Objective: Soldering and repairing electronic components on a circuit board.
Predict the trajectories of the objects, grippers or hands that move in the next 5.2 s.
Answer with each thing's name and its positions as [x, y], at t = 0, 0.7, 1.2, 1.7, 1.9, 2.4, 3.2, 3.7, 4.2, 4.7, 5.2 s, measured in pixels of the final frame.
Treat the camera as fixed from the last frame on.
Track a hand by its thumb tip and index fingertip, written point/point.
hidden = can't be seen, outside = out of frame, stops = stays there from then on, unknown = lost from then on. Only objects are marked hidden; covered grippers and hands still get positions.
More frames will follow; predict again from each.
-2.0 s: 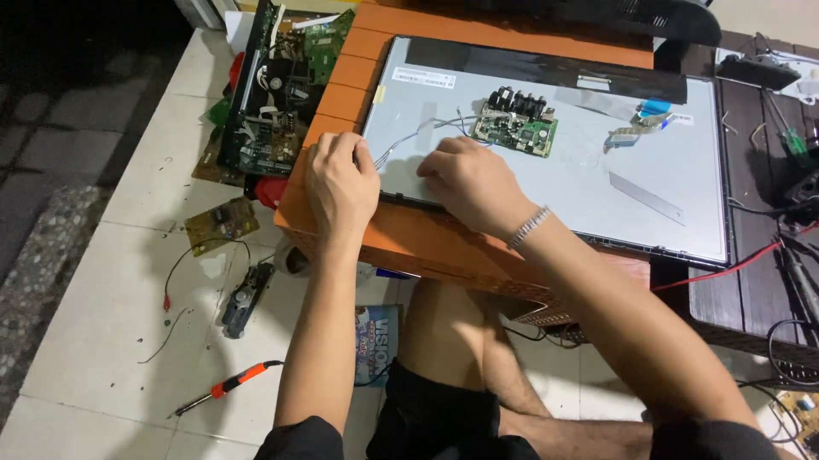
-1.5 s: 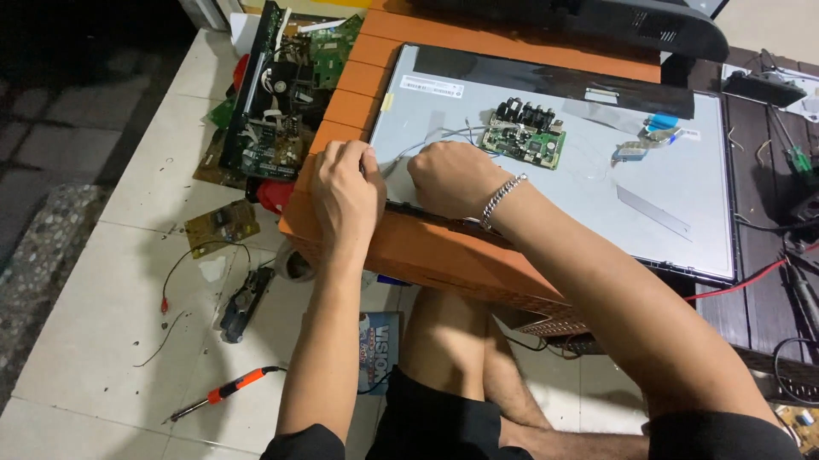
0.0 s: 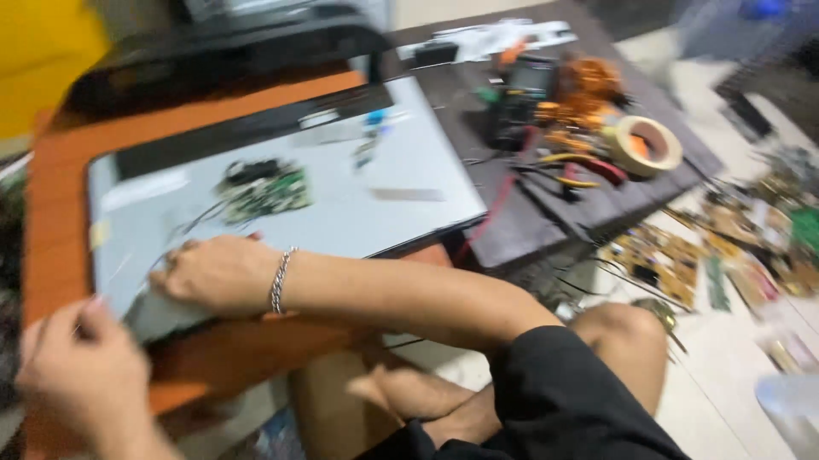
orange-handled paintbrush: hidden hidden [621, 63] [348, 185] [305, 147] [138, 224] [143, 255] [124, 326] [138, 378] [421, 164] [484, 176]
left hand: [96, 314]/[94, 314] [102, 311]/[103, 312] [100, 320]/[100, 316] [97, 327]/[103, 330] [73, 336]/[84, 337] outside outside outside outside/[3, 357] [13, 355]/[14, 339] [122, 308]/[124, 297]
right hand: [187, 288]/[181, 279] [604, 125]/[604, 110] [612, 75]/[622, 67] [357, 227]/[352, 214] [243, 228]/[242, 197] [62, 285]/[60, 262] [97, 316]/[106, 306] [83, 375]/[86, 373] [131, 405]/[130, 402] [393, 202]/[392, 196] [464, 163]/[465, 142]

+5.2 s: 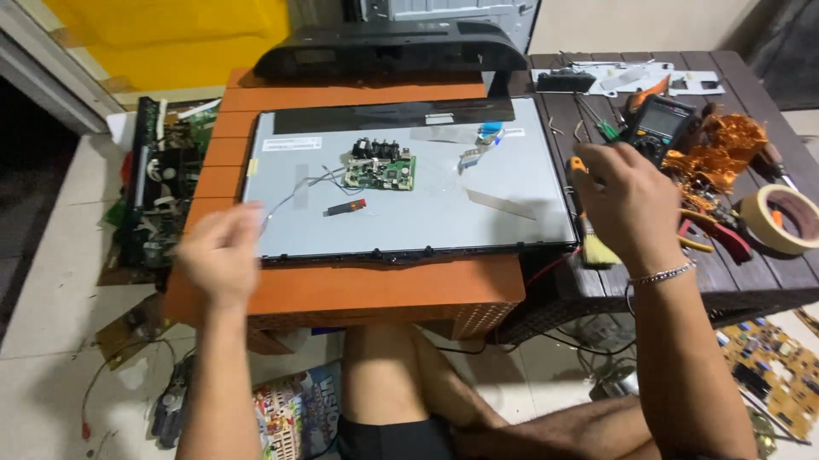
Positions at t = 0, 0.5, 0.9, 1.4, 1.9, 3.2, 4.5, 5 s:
small green circuit board with ports: [380, 167] [380, 167] [380, 167] [380, 167] [380, 167] [362, 133] [377, 173] [398, 179]
ribbon cable with blue ends: [480, 147] [480, 147] [480, 147] [480, 147] [480, 147] [467, 149] [524, 153] [524, 153]
thin solder wire: hidden hidden hidden hidden [398, 115] [477, 107] [471, 108] [436, 83]
left hand: [252, 215]/[256, 207] [392, 153]/[397, 157] [382, 146]/[392, 147] [373, 138]/[382, 140] [330, 113]/[335, 117] [344, 131]/[346, 130] [372, 198]/[351, 161] [395, 181]/[373, 147]
right hand: [573, 175]/[581, 154] [427, 165]/[437, 166] [429, 160]/[435, 163] [433, 152]/[431, 153] [468, 122]/[459, 128] [490, 117]/[485, 115] [481, 120]/[477, 119] [461, 126]/[451, 126]

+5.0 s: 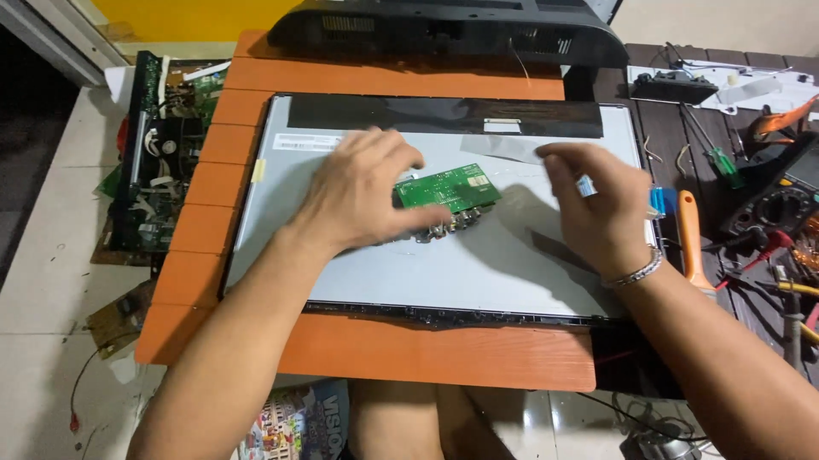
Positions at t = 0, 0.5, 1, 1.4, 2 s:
thin solder wire: [527, 89] [432, 116] [497, 151] [463, 145] hidden
left hand: [452, 221]/[423, 163] [480, 198]/[497, 184] [429, 159]/[424, 162] [409, 164]/[412, 164] [413, 156]/[408, 154]
right hand: [552, 154]/[538, 152] [504, 192]/[503, 199] [536, 163]/[525, 162] [529, 146]/[518, 141] [723, 312]/[724, 277]

